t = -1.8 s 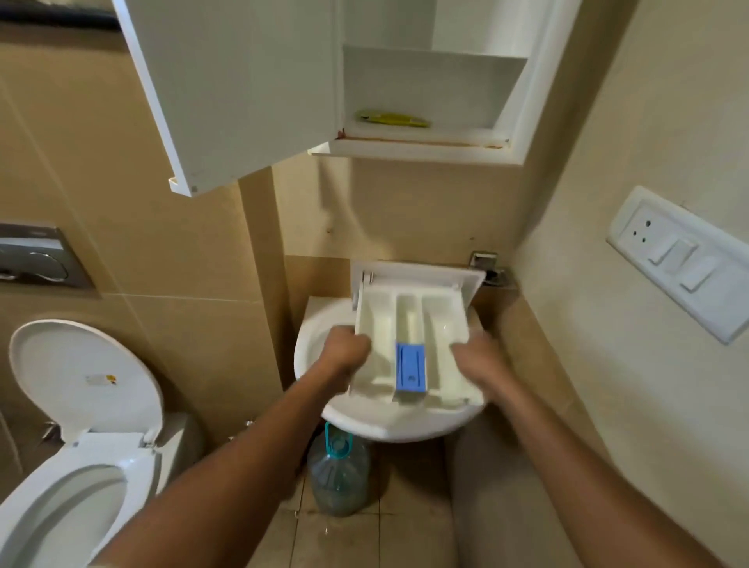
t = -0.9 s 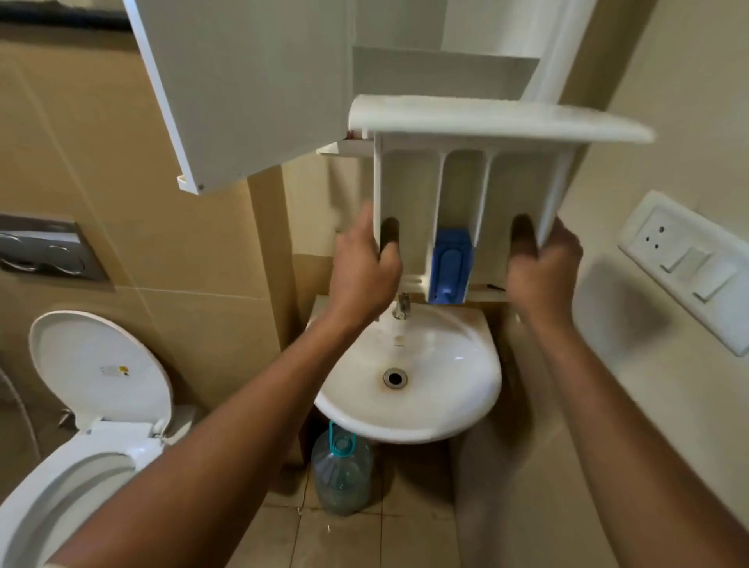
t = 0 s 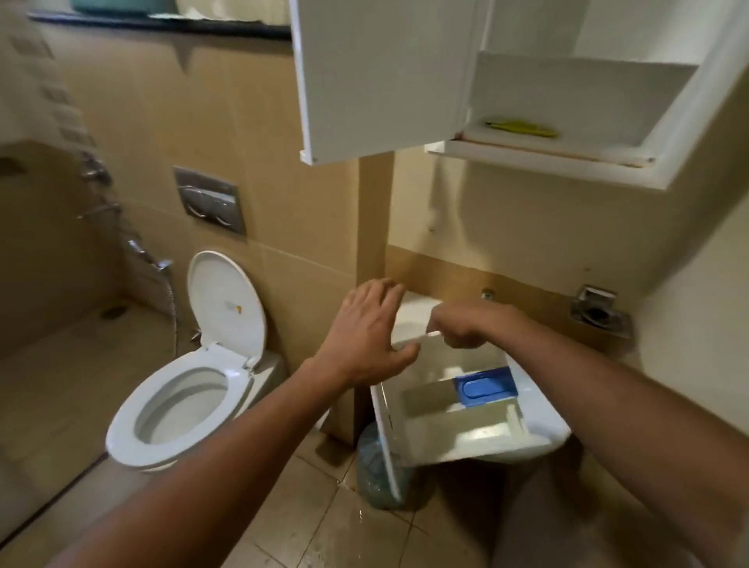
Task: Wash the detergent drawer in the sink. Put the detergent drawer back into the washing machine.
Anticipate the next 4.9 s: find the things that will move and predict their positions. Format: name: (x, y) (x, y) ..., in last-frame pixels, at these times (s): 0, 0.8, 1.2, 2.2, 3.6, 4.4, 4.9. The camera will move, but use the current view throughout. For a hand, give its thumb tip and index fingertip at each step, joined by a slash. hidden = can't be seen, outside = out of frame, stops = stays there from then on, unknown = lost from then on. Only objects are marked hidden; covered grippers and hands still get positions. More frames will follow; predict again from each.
white detergent drawer with blue insert: (442, 401) (91, 507) outside outside outside outside outside
left hand: (417, 341)/(402, 285) outside/(20, 531) outside outside outside outside outside
right hand: (455, 331)/(432, 337) (92, 458)/(162, 419) outside outside outside outside outside

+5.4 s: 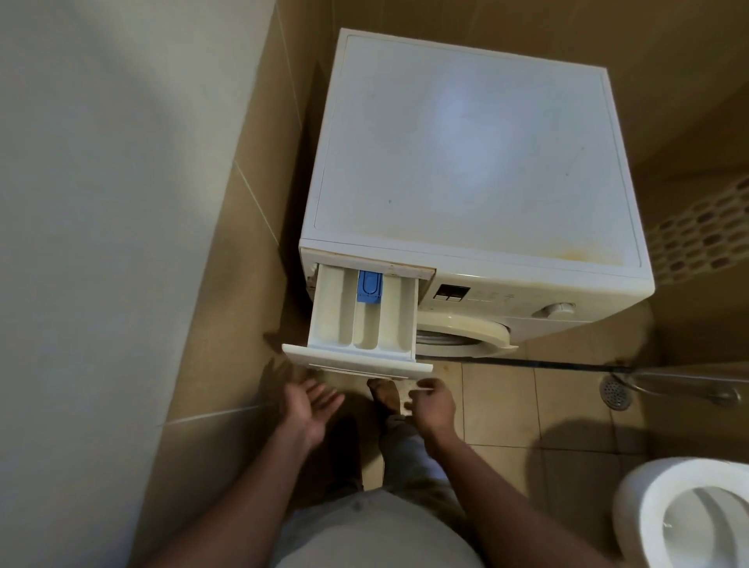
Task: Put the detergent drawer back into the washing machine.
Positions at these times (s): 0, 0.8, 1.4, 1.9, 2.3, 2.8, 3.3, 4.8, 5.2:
white detergent drawer with blue insert: (366, 316) (366, 312) (365, 283) (363, 275) (367, 273) (366, 303) (367, 314) (366, 295) (366, 315)
left hand: (300, 379)/(319, 385) (339, 337)/(349, 342) (343, 264)/(353, 282) (345, 250)/(349, 268) (365, 248)/(358, 262) (356, 319)/(355, 323) (352, 347)/(355, 346) (353, 297)/(352, 302) (349, 345)/(355, 348)
right hand: (415, 390)/(416, 382) (375, 352)/(367, 356) (381, 279)/(367, 299) (386, 257)/(372, 279) (381, 253)/(370, 267) (377, 323)/(363, 334) (373, 353)/(363, 360) (375, 301)/(361, 319) (369, 355)/(359, 363)

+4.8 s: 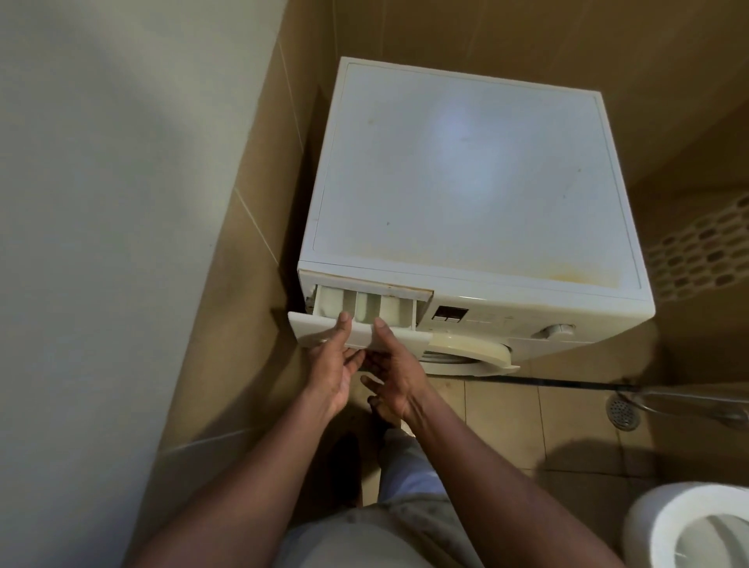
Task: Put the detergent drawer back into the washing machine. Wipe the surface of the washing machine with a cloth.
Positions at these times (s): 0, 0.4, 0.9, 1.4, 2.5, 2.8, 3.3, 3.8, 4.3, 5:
white detergent drawer with blue insert: (364, 316) (364, 335) (363, 321) (364, 302) (376, 306) stops
left hand: (350, 320)/(350, 324) (346, 369)/(352, 371) (349, 332)/(353, 335) (355, 285)/(358, 288) (410, 341)/(405, 318) (587, 389)/(585, 359) unknown
right hand: (371, 325)/(358, 341) (365, 380)/(356, 386) (370, 338)/(360, 353) (377, 288)/(362, 303) (421, 332)/(435, 347) (621, 394)/(619, 404) unknown

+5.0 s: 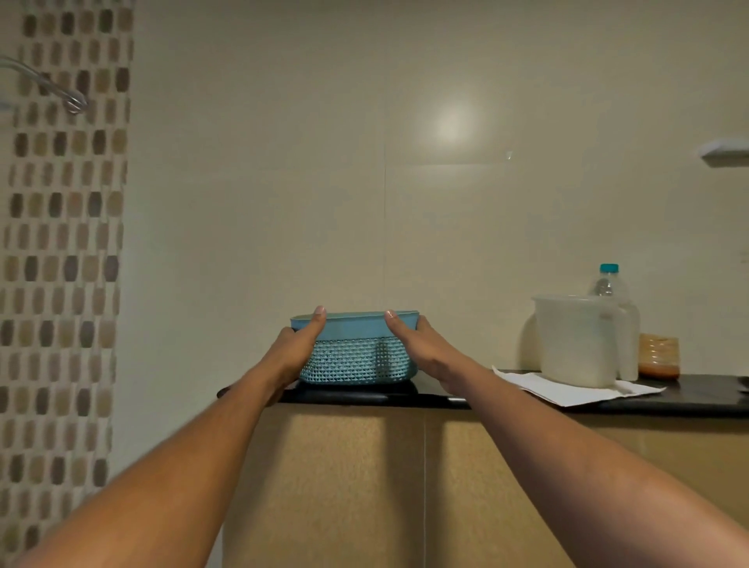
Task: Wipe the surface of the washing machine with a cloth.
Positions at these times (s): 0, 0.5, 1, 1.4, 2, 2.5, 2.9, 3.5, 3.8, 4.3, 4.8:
teal plastic basket: (356, 348) (355, 378) hidden hidden hidden hidden hidden hidden hidden hidden hidden
left hand: (327, 305)/(326, 335) (272, 340)/(272, 356) unknown
right hand: (382, 304)/(413, 314) (444, 301)/(435, 346) unknown

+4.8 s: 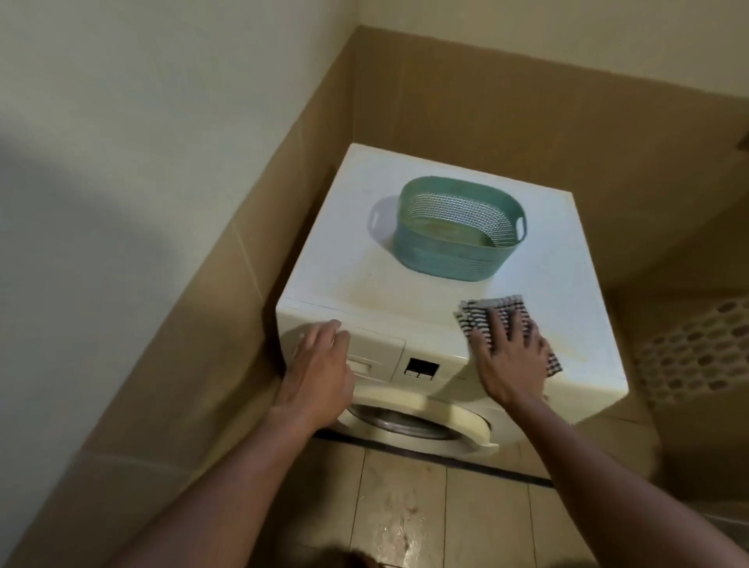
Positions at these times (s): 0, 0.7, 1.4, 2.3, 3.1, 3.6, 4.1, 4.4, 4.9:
black and white checkered cloth: (503, 331) (515, 329) (494, 319) (361, 377) (284, 360) (263, 350) (265, 345) (350, 385) (338, 389)
left hand: (352, 365)/(350, 331) (391, 364)/(394, 325) (429, 349)/(427, 319) (307, 419)/(298, 377) (285, 373)/(292, 351) (274, 370)/(263, 341) (273, 375)/(260, 338) (285, 379)/(273, 341) (279, 399)/(282, 337)
right hand: (478, 331)/(495, 309) (493, 337)/(501, 312) (466, 325)/(472, 300) (400, 376)/(369, 369) (318, 365)/(283, 353) (292, 362)/(275, 344) (299, 357)/(286, 342) (395, 386)/(363, 374) (357, 396)/(340, 363)

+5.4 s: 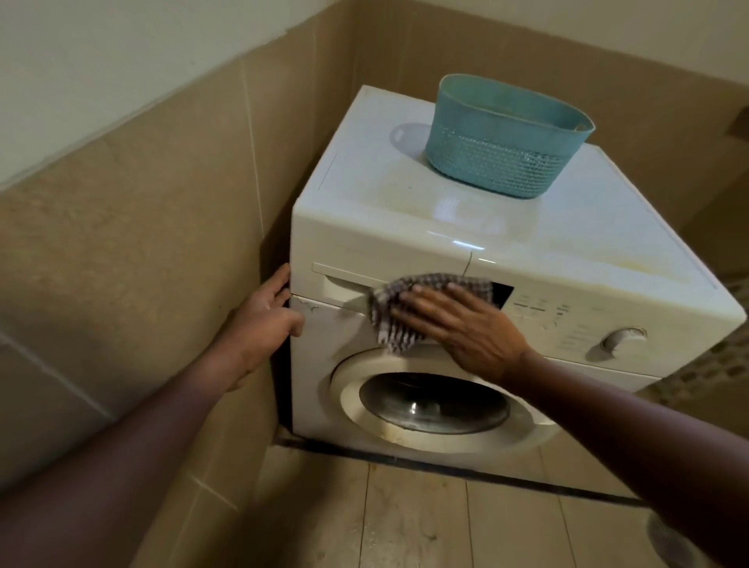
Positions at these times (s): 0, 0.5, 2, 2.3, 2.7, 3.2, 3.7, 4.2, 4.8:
black and white checkered cloth: (421, 307) (337, 261) (572, 353) (698, 360) (591, 254) (340, 220) (339, 293) (445, 275) outside
left hand: (296, 336)/(303, 262) (271, 238)/(292, 235) (565, 311)/(535, 263) (574, 318)/(551, 265) (542, 284)/(521, 235) (280, 298)/(258, 241) (299, 317)/(321, 263) (328, 302)/(337, 266) outside
right hand: (447, 324)/(406, 295) (360, 292)/(310, 266) (558, 349)/(595, 357) (698, 351)/(681, 334) (559, 265)/(562, 237) (339, 273)/(302, 231) (353, 333)/(310, 318) (476, 298)/(456, 303) outside

